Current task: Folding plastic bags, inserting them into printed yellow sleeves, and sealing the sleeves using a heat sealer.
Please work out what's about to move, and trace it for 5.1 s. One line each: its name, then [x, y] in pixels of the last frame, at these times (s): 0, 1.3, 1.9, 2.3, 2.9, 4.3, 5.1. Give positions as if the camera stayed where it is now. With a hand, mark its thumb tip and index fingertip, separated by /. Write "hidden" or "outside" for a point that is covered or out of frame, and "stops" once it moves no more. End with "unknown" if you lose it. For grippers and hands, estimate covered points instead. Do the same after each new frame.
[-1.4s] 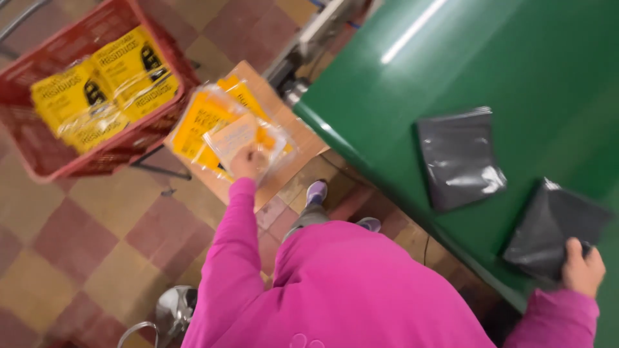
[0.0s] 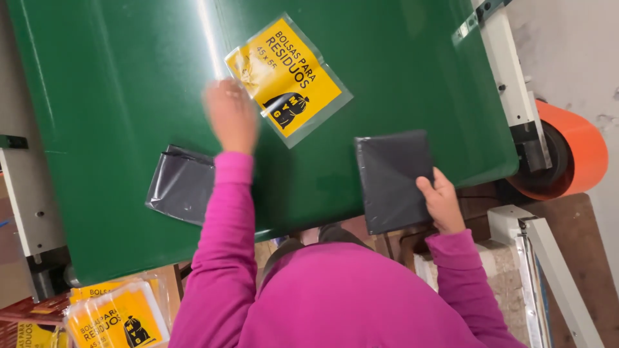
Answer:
folded black plastic bags: [395, 182] [345, 162] [327, 169] [314, 187] [313, 176] hidden hidden
printed yellow sleeve: [288, 79] [294, 74] [288, 87] [296, 94] [292, 98] [328, 166] [226, 120]
folded black plastic bags: [184, 186] [184, 186] [184, 186] [184, 186] [184, 186] [206, 168] [140, 280]
left hand: [242, 90]/[238, 82] [332, 129]/[321, 99] [324, 123]/[322, 118] [327, 134]/[325, 128] [265, 148]/[261, 143] [175, 144]/[153, 138] [148, 290]/[124, 289]
right hand: [419, 177]/[417, 163] [360, 167]/[363, 161] [346, 168]/[350, 158] [324, 162]/[332, 150] [333, 130]/[334, 135] [371, 145]/[368, 143] [198, 264]/[156, 214]

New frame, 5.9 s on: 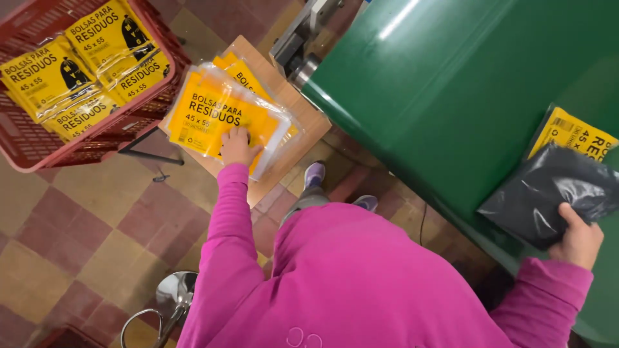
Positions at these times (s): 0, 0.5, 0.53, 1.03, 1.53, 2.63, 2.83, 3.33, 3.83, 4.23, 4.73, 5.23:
folded black plastic bags: [551, 196] [564, 211] [561, 209] [531, 196] [570, 220] outside outside outside [588, 226] [610, 259] [498, 239] [465, 218]
printed yellow sleeve: [230, 118] [223, 120] [222, 122] [209, 127] [226, 81] [444, 107] [447, 106] [466, 79] [556, 114] [527, 133] [540, 143] [556, 153]
left hand: [260, 146]/[248, 135] [250, 137]/[241, 133] [250, 139]/[239, 134] [232, 130]/[227, 129] [238, 117]/[238, 113] [434, 86]/[439, 94] [438, 88]/[444, 96] [469, 63]/[465, 75] [535, 160]/[538, 159] [508, 179]/[513, 168] [518, 186]/[522, 183] [540, 205]/[545, 200]
right hand: [563, 203]/[569, 194] [576, 218]/[589, 213] [575, 214]/[584, 209] [552, 197]/[547, 195] [616, 234]/[602, 218] outside outside outside outside outside [530, 254]/[537, 237] [495, 217]/[505, 203]

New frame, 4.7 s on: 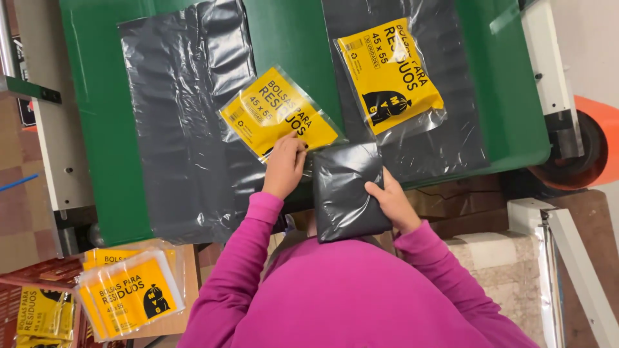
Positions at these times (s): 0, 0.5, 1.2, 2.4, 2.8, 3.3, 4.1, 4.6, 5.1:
folded black plastic bags: [349, 190] [317, 201] [314, 209] hidden hidden hidden hidden hidden hidden
printed yellow sleeve: [279, 116] [281, 119] [290, 149] [286, 160] stops
stack of black plastic bags: [195, 121] [195, 121] [195, 121] [203, 172] [160, 171] [193, 144] [188, 180] [194, 193] [197, 182]
left hand: [304, 154]/[302, 150] [318, 157]/[316, 151] [273, 203]/[269, 200] [145, 286]/[154, 276] [53, 253]/[78, 241] [113, 181]/[99, 173] [115, 183]/[118, 182] [177, 210]/[157, 178] [159, 243]/[156, 236]
right hand: [367, 184]/[364, 162] [325, 182]/[325, 163] [341, 171]/[345, 179] [261, 263]/[255, 261] [233, 213]/[221, 218] [203, 79]/[201, 46] [204, 196]/[186, 185] [153, 202]/[153, 169] [170, 248]/[157, 220]

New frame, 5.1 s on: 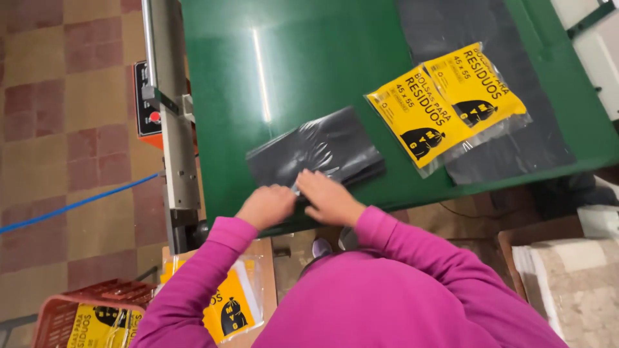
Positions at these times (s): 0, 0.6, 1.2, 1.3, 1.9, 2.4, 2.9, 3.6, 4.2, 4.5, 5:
stack of black plastic bags: [315, 155] [334, 159] [329, 174] [326, 169] [336, 164] [338, 175] [368, 199] [335, 209] [329, 200] [327, 198] [320, 192]
printed yellow sleeve: [224, 302] [224, 302] [224, 302] [224, 302] [207, 315] [217, 306] [253, 160] [290, 132] [291, 142] [289, 148] [285, 148]
left hand: [293, 205]/[288, 200] [306, 145]/[287, 147] [243, 270]/[238, 270] [231, 302]/[224, 304] [240, 311]/[231, 312] [197, 331]/[199, 326] [298, 169]/[294, 169] [327, 162]/[323, 159] [153, 146]/[119, 137] [158, 141]/[127, 129] [160, 144]/[131, 134]
right hand: [312, 206]/[304, 178] [364, 171]/[358, 175] [329, 168]/[334, 159] [327, 165]/[332, 157] [336, 160]/[338, 155] [345, 163]/[352, 157] [384, 188]/[375, 179] [343, 189]/[343, 182] [330, 155]/[332, 160] [328, 151]/[330, 154] [326, 148]/[330, 150]

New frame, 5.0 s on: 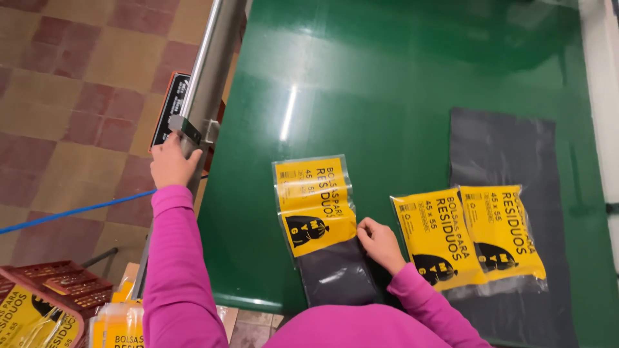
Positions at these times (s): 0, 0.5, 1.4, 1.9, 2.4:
stack of black plastic bags: [335, 271] [330, 264] [337, 322] hidden hidden
printed yellow sleeve: [314, 205] [313, 199] [339, 300] outside outside
left hand: [200, 153]/[177, 134] [205, 157]/[185, 149] [292, 339]/outside outside outside
right hand: [359, 230]/[361, 233] [358, 230]/[359, 235] [382, 302]/[383, 313] outside outside

